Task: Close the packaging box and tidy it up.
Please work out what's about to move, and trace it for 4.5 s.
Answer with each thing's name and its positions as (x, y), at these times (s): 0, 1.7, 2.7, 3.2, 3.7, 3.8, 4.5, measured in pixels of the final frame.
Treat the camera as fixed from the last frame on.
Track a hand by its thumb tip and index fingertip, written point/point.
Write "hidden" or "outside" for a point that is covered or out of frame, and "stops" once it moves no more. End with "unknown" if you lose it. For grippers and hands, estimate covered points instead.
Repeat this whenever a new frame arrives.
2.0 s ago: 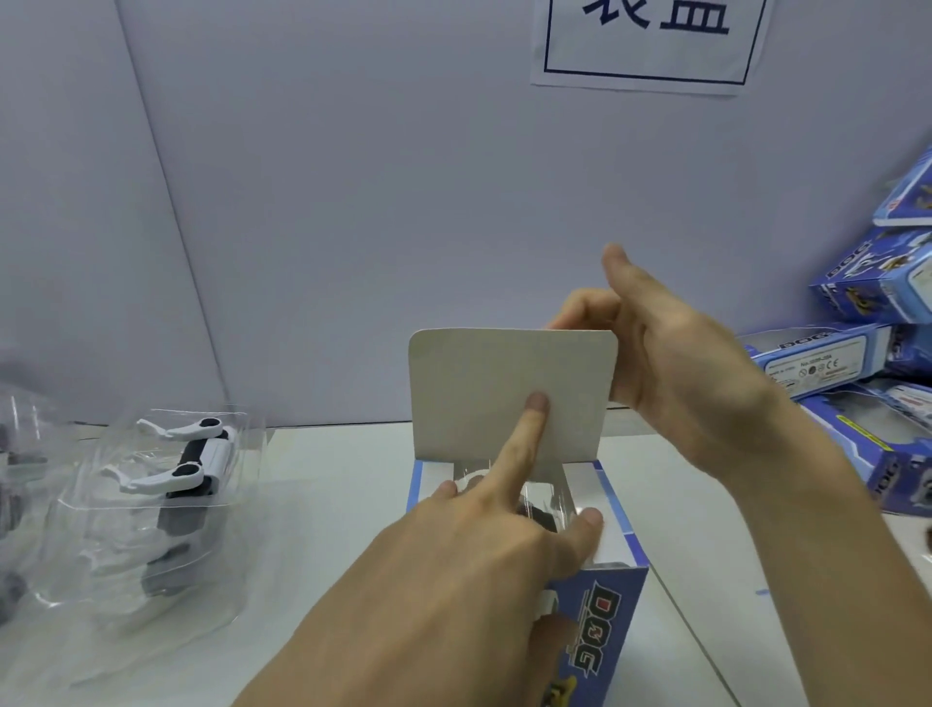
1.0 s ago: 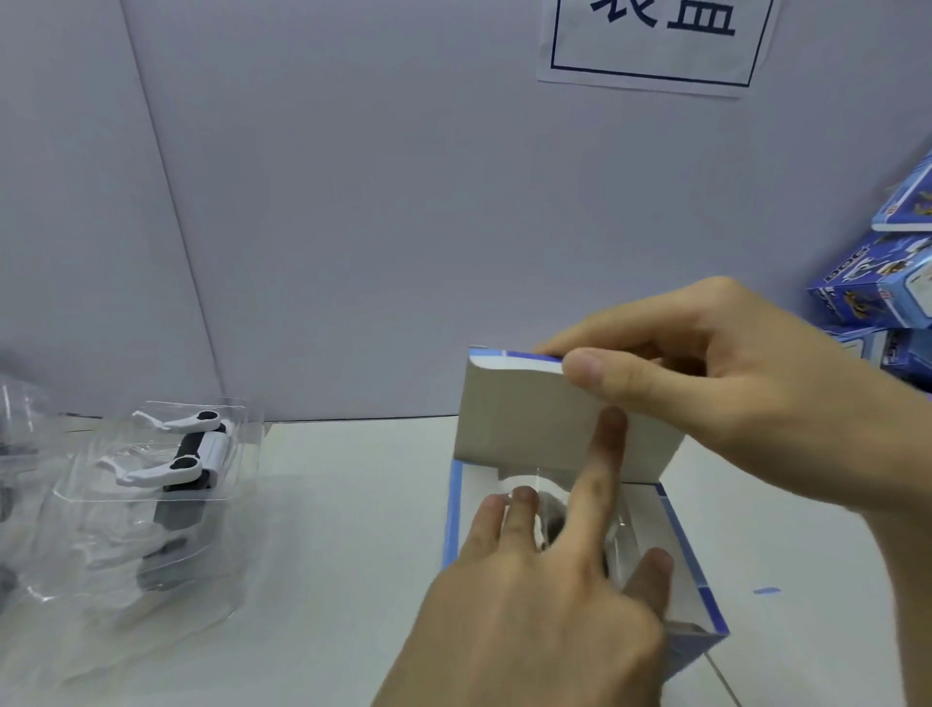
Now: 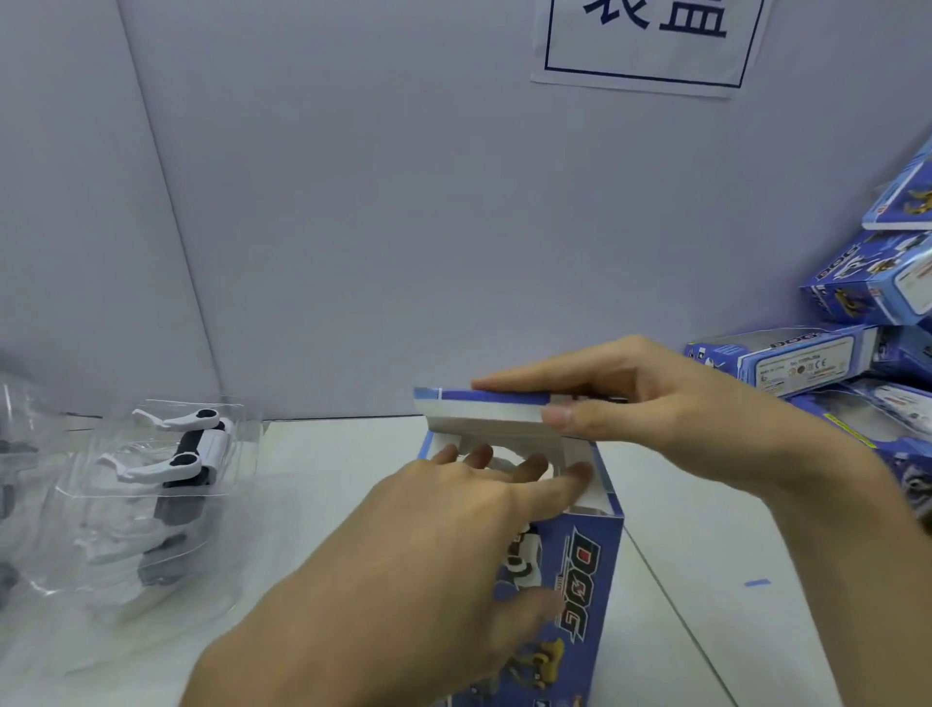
blue DOG toy box: (546, 576) (513, 560) (499, 543) (501, 536) (509, 536) stops
left hand: (603, 586)/(626, 435) (559, 561)/(566, 420) (459, 439)/(477, 398) (440, 422)/(457, 404) (448, 429)/(449, 412) (445, 428)/(446, 410) (431, 417)/(427, 400)
right hand: (540, 418)/(485, 391) (551, 441)/(553, 435) (569, 424)/(558, 419) (568, 410)/(557, 418) (555, 409)/(550, 404) (555, 419)/(547, 407) (549, 407)/(523, 393)

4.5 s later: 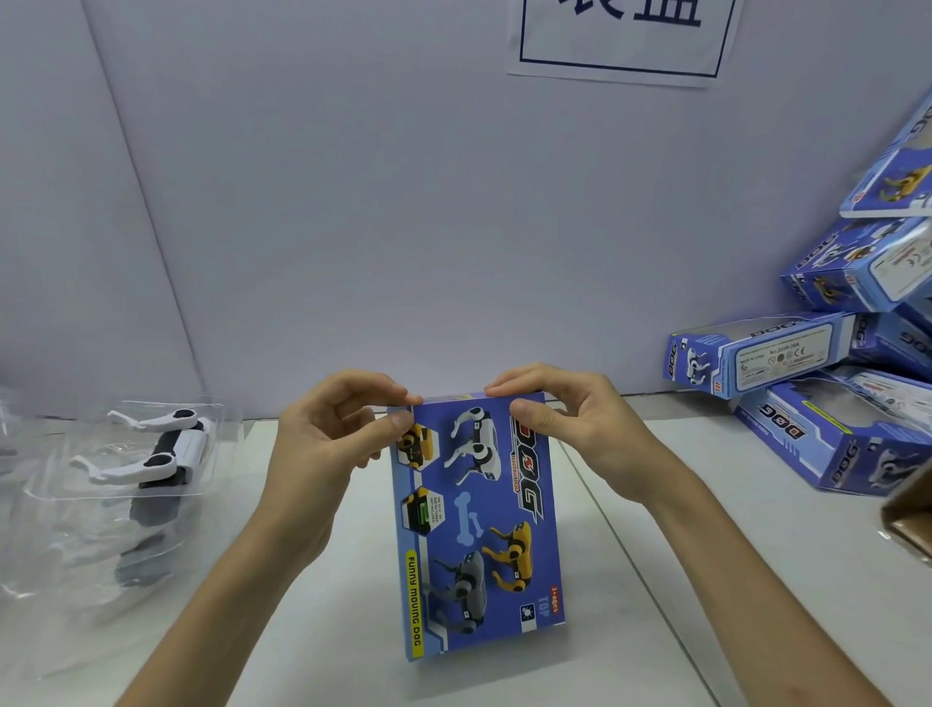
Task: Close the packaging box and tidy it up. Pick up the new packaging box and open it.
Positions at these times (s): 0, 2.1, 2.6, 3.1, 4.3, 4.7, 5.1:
blue DOG toy box: (762, 354) (762, 349) (700, 341) (424, 281) (362, 394) (341, 386) (346, 397)
right hand: (520, 399)/(495, 385) (727, 338)/(742, 384) (674, 344)/(655, 343) (495, 336)/(431, 346) (477, 305)/(463, 280) (427, 330)/(420, 264) (422, 324)/(407, 272)

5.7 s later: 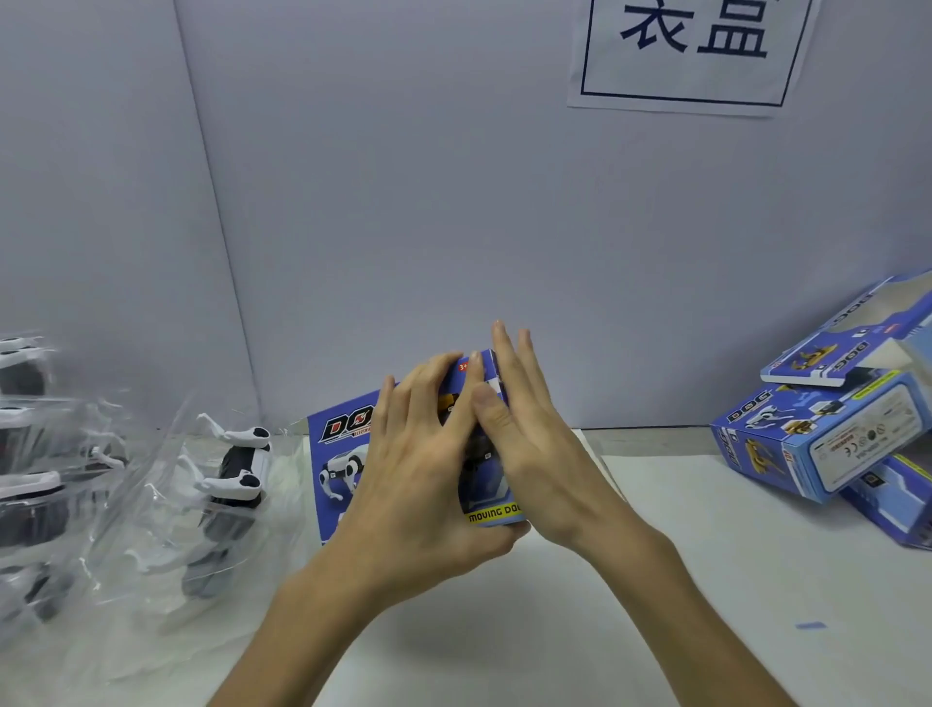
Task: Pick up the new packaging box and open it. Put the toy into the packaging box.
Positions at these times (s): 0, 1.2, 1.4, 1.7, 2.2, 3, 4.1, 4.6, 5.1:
blue DOG toy box: (419, 449) (339, 289) (307, 276) (283, 253) (307, 303) (366, 341) (309, 330) (329, 342) (430, 343)
toy robot dog in clear plastic tray: (229, 466) (229, 466) (195, 476) (320, 462) (496, 443) (533, 480) (564, 358) (524, 359) (454, 251)
left hand: (530, 518)/(487, 364) (357, 326)/(278, 286) (329, 311)/(247, 276) (298, 294)/(216, 268) (328, 334)/(253, 303) (378, 373)/(298, 308) (295, 385)/(274, 246) (334, 404)/(343, 265) (452, 382)/(354, 281)
right hand: (480, 379)/(498, 314) (201, 612)/(228, 500) (216, 549)/(226, 495) (290, 504)/(266, 499) (566, 432)/(542, 443) (545, 525)/(551, 489) (614, 339)/(596, 332) (495, 338)/(515, 294) (717, 244)/(701, 206)

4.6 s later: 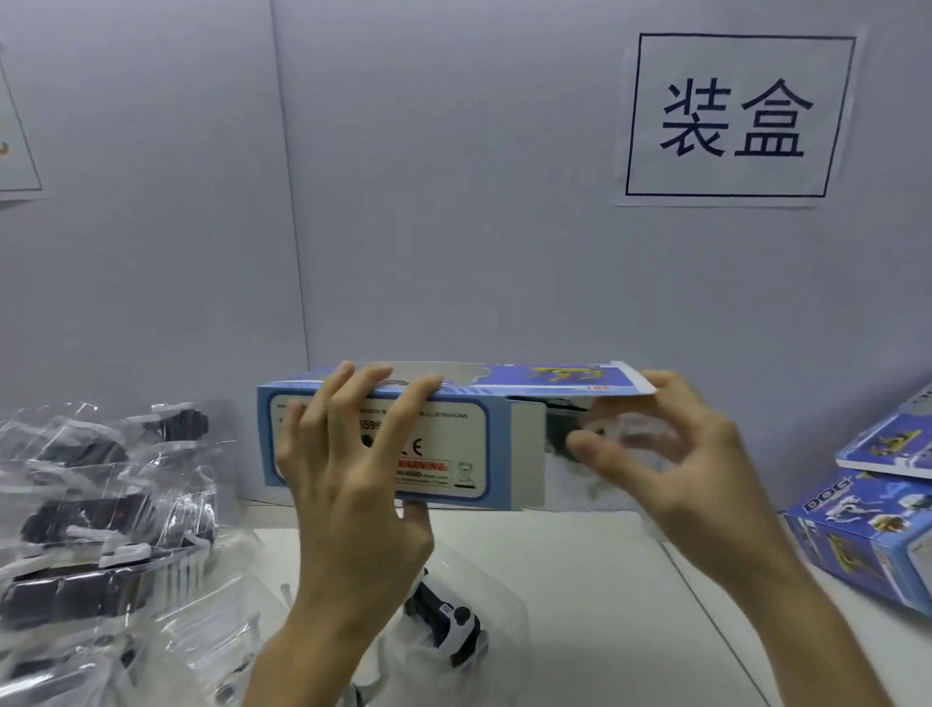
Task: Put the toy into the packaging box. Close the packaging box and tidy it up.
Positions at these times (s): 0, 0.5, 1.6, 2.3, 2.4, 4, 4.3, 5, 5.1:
blue DOG toy box: (408, 434) (508, 445) (649, 648) (667, 649) (675, 645) (686, 647) stops
toy robot dog in clear plastic tray: (582, 445) (520, 341) (628, 555) (639, 545) (643, 544) hidden hidden hidden hidden
left hand: (407, 491)/(426, 368) (529, 483)/(439, 386) (635, 608)/(573, 462) (684, 595)/(649, 579) (700, 591)/(646, 559) (744, 643)/(709, 553) (741, 641)/(708, 562) (743, 626)/(711, 543) (743, 624)/(710, 544)
right hand: (569, 441)/(584, 399) (781, 358)/(762, 326) (699, 477)/(651, 457) (646, 525)/(622, 483) (649, 525)/(619, 473) unknown

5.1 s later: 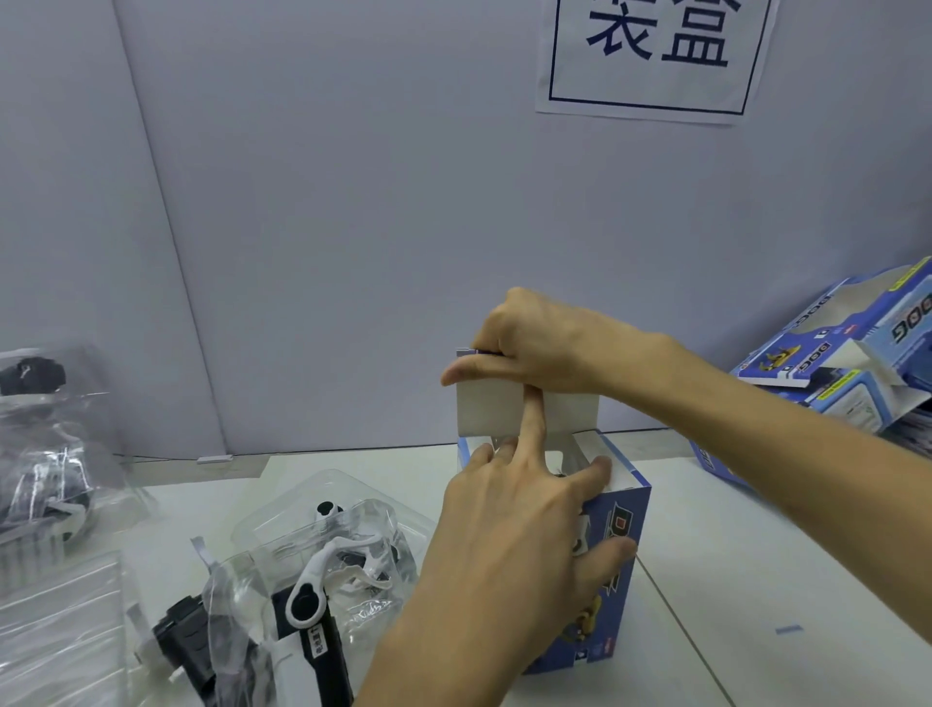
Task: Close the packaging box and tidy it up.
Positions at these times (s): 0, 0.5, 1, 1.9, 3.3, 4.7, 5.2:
blue DOG toy box: (590, 554) (586, 567) (594, 544) (588, 553) (539, 558) (533, 549) (539, 550)
left hand: (641, 531)/(616, 459) (583, 544)/(599, 501) (638, 570)/(616, 491) (669, 626)/(640, 487) (485, 490)/(504, 449) (511, 491)/(539, 449) (536, 500)/(540, 476)
right hand: (454, 365)/(494, 379) (515, 406)/(484, 416) (546, 457)/(508, 442) (598, 477)/(597, 463) (611, 482)/(576, 452) (530, 481)/(529, 435) (538, 487)/(527, 455)

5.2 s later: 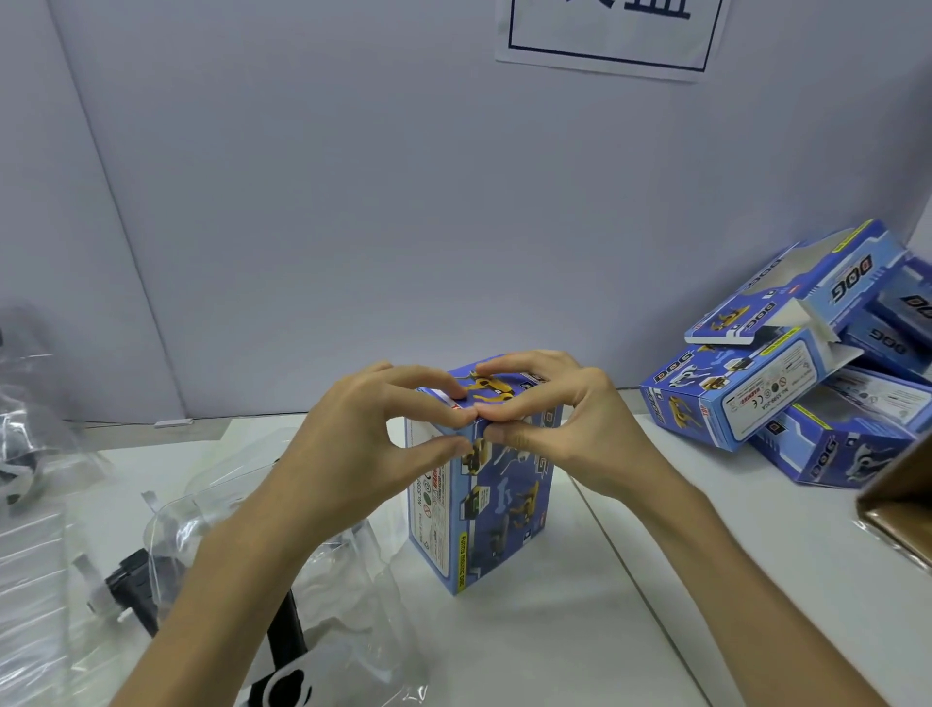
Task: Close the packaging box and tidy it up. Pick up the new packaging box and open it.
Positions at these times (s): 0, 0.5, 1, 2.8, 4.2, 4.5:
blue DOG toy box: (735, 388) (735, 388) (735, 388) (767, 387) (716, 379) (693, 300)
left hand: (475, 439)/(482, 419) (471, 434)/(477, 421) (501, 434)/(470, 410) (526, 468)/(529, 361) (524, 453)/(539, 354) (523, 407)/(502, 321)
right hand: (484, 433)/(473, 402) (535, 368)/(529, 344) (517, 376)/(499, 367) (745, 372)/(792, 414) (671, 386)/(699, 415) (670, 284)/(637, 311)

